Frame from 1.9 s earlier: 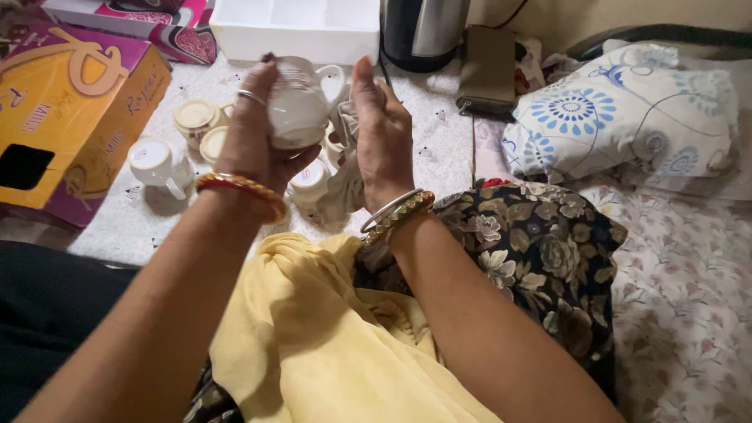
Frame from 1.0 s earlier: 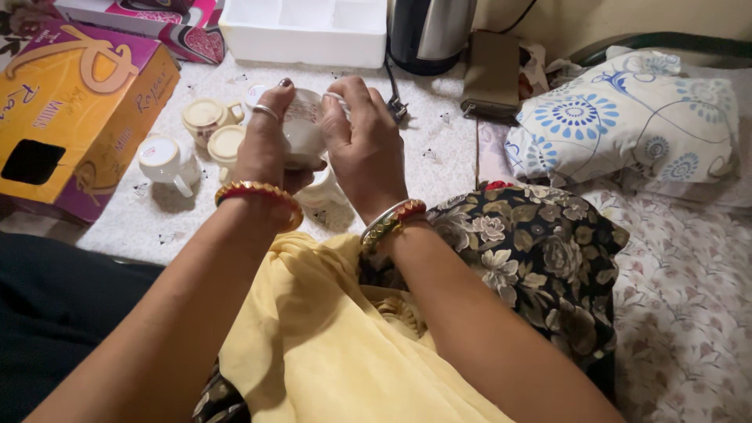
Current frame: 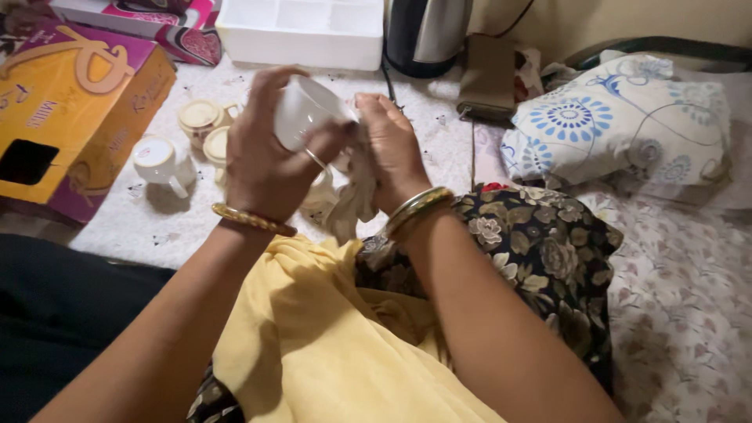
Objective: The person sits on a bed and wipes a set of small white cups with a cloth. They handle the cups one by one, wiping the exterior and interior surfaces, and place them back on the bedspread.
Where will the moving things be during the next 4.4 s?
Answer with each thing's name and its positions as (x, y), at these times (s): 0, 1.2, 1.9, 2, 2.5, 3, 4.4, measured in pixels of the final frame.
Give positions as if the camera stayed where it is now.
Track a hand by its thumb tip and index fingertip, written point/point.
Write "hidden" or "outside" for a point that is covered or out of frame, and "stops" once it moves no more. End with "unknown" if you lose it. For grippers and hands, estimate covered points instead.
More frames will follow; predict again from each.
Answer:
white cup with pink floral print: (310, 114) (313, 147) (318, 61) (324, 64) (329, 95) (316, 103) (316, 103)
cream mug with brown print: (201, 121) (201, 121) (201, 121) (201, 121) (201, 121) (213, 108) (296, 119)
off-white wiping cloth: (355, 182) (355, 187) (385, 135) (384, 137) (371, 127) (336, 150) (331, 181)
left hand: (349, 124)/(303, 78) (284, 106)/(298, 138) (342, 68)/(302, 54) (342, 92)/(304, 52) (339, 102)/(309, 76) (227, 120)/(203, 101) (323, 109)/(297, 100)
right hand: (362, 96)/(350, 103) (327, 108)/(322, 116) (382, 89)/(396, 82) (391, 87)/(402, 83) (379, 75)/(389, 74) (355, 102)/(345, 104) (350, 117)/(319, 122)

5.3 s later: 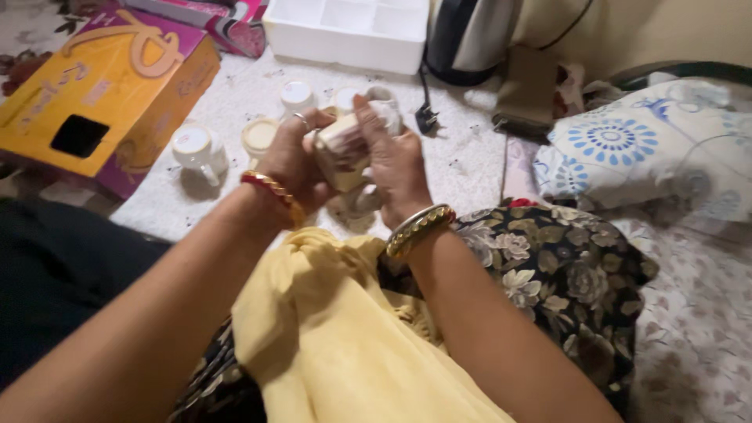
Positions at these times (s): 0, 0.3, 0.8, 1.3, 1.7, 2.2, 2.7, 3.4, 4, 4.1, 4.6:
cream mug with brown print: (342, 150) (345, 159) (239, 62) (242, 100) (238, 111) stops
white cup with pink floral print: (197, 149) (197, 149) (197, 149) (197, 149) (197, 149) (199, 161) (312, 142) (320, 134) (349, 157) (337, 157) (288, 157)
off-white wiping cloth: (381, 115) (408, 93) (414, 130) (406, 137) (401, 142) (384, 165) (350, 97) (358, 187) (405, 117) (417, 108) (317, 91)
left hand: (325, 115)/(365, 133) (348, 112)/(370, 124) (248, 46)/(209, 39) (268, 105)/(225, 85) (209, 131)/(209, 117) (224, 171)/(206, 133) (319, 98)/(307, 96) (360, 130)/(351, 99) (378, 129)/(377, 132) (351, 116)/(359, 120) (288, 106)/(311, 114)
right hand: (364, 109)/(352, 135) (389, 89)/(385, 92) (455, 79)/(442, 82) (449, 84)/(434, 91) (441, 88)/(426, 90) (394, 121)/(387, 120) (348, 103)/(341, 106) (369, 91)/(350, 122) (442, 77)/(416, 139) (456, 69)/(421, 115) (309, 110)/(320, 108)

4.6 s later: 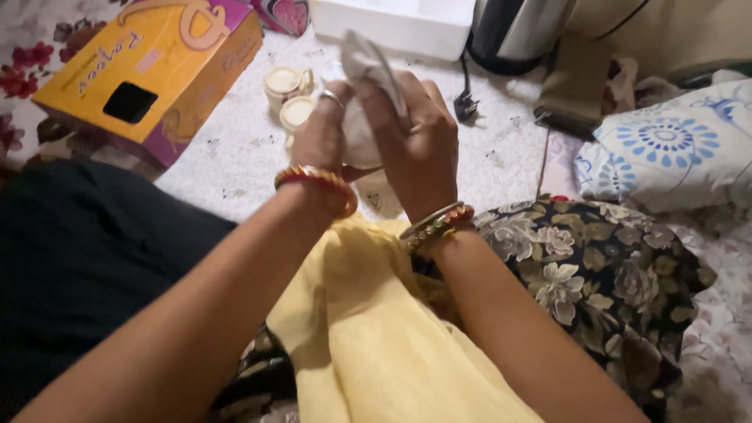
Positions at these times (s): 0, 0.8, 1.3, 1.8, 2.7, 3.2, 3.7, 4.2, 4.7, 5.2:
white cup with pink floral print: (360, 132) (238, 92) (251, 119) (239, 121) stops
cream mug with brown print: (297, 116) (297, 116) (297, 116) (297, 116) (323, 101) (355, 133) (364, 113) (379, 125) (378, 133) (377, 139)
off-white wiping cloth: (374, 73) (425, 136) (427, 142) (425, 141) (418, 133) (382, 114) (385, 110) (421, 131) (346, 117) (420, 148)
left hand: (339, 88)/(359, 98) (213, 98)/(234, 97) (238, 119)/(240, 111) (273, 116)/(270, 76) (326, 89)/(309, 73) (366, 101)/(372, 82) (364, 77)/(387, 97) (354, 85)/(389, 110) (330, 112)/(355, 115) (342, 96)/(376, 123)
right hand: (365, 91)/(372, 91) (454, 78)/(434, 104) (458, 81)/(431, 97) (460, 83)/(434, 96) (452, 93)/(424, 100) (361, 116)/(359, 148) (344, 138)/(360, 141) (408, 87)/(401, 109) (342, 124)/(356, 106) (393, 109)/(385, 133)

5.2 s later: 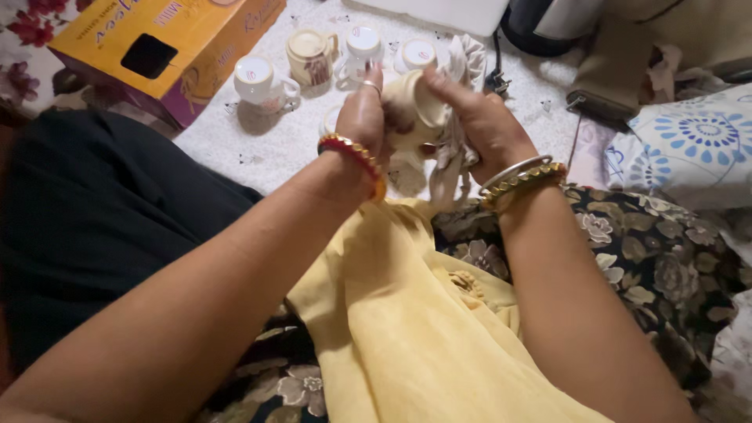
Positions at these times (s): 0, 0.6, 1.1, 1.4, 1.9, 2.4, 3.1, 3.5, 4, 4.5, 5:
cream mug with brown print: (309, 58) (309, 58) (309, 58) (309, 58) (309, 58) (309, 58) (324, 39) outside (413, 48) (470, 32) (446, 86)
cream mug with brown print: (411, 106) (381, 107) (302, 49) (314, 51) (330, 71) (322, 74) (328, 80) stops
off-white wiping cloth: (458, 118) (430, 111) (471, 110) (467, 111) (469, 107) (465, 105) (450, 115) (459, 86) (442, 43) (446, 113) (485, 57)
left hand: (377, 56)/(409, 89) (383, 172)/(394, 72) outside/(307, 24) outside/(315, 19) (336, 63)/(309, 70) (345, 95)/(288, 62) (334, 61)/(304, 23) outside (389, 31)/(409, 55) (455, 32)/(437, 15) (429, 59)/(437, 78)
right hand: (436, 72)/(421, 99) (399, 101)/(392, 94) (458, 64)/(441, 74) (466, 58)/(446, 64) (473, 53)/(449, 59) (471, 49)/(445, 61) (473, 71)/(445, 75) (461, 66)/(460, 66) (407, 61)/(408, 54) (474, 47)/(446, 39) (451, 49)/(439, 93)

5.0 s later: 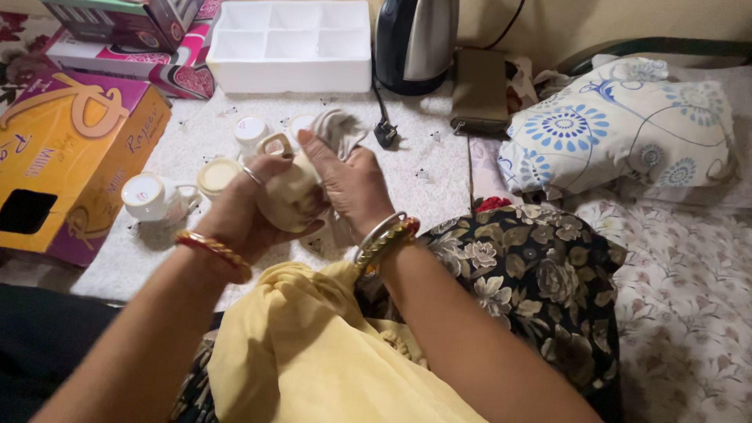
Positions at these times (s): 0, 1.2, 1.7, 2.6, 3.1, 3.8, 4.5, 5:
cream mug with brown print: (289, 192) (181, 124) (187, 149) (182, 161) stops
white cup with pink floral print: (248, 224) (248, 224) (248, 224) (256, 221) (270, 176) (262, 150) (227, 195) (245, 221)
off-white wiping cloth: (337, 139) (357, 159) (354, 161) (354, 173) (295, 130) (297, 213) (381, 136) (372, 149)
left hand: (284, 159)/(304, 166) (190, 90)/(186, 101) (205, 149)/(172, 140) (261, 249)/(258, 200) (256, 133)/(281, 145) (285, 141)/(265, 129) (252, 198)/(205, 182) (269, 233)/(234, 203)
right hand: (304, 143)/(311, 177) (366, 114)/(348, 125) (367, 113)/(352, 124) (385, 123)/(351, 136) (290, 157)/(292, 142) (308, 141)/(274, 162) (391, 103)/(379, 121) (392, 108)/(384, 131)

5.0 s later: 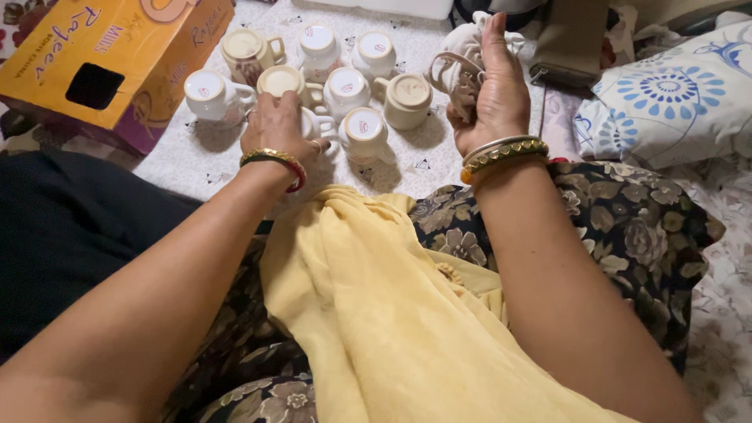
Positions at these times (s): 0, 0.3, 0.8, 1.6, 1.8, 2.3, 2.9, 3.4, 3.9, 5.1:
white cup with pink floral print: (364, 133) (364, 133) (374, 134) (368, 11) (376, 18) (341, 57) (368, 84) (331, 98) (380, 102) hidden
off-white wiping cloth: (463, 65) (453, 66) (453, 68) (390, 27) (350, 115) (352, 60) (408, 79) (329, 52) (392, 142) (489, 70)
left hand: (326, 145)/(295, 106) (359, 122)/(340, 89) (368, 150)/(376, 102) outside/(370, 4) outside (344, 11)/(371, 38) (343, 37)/(377, 52) (319, 57)/(332, 62) (408, 117)/(373, 56) (382, 136)/(373, 90)
right hand: (502, 14)/(481, 46) (509, 21)/(474, 31) (499, 39)/(467, 36) (346, 64)/(350, 65) (364, 61)/(360, 37) (342, 120)/(357, 107) (414, 29)/(401, 35) (345, 70)/(351, 42) (403, 69)/(379, 84) (544, 39)/(508, 43)

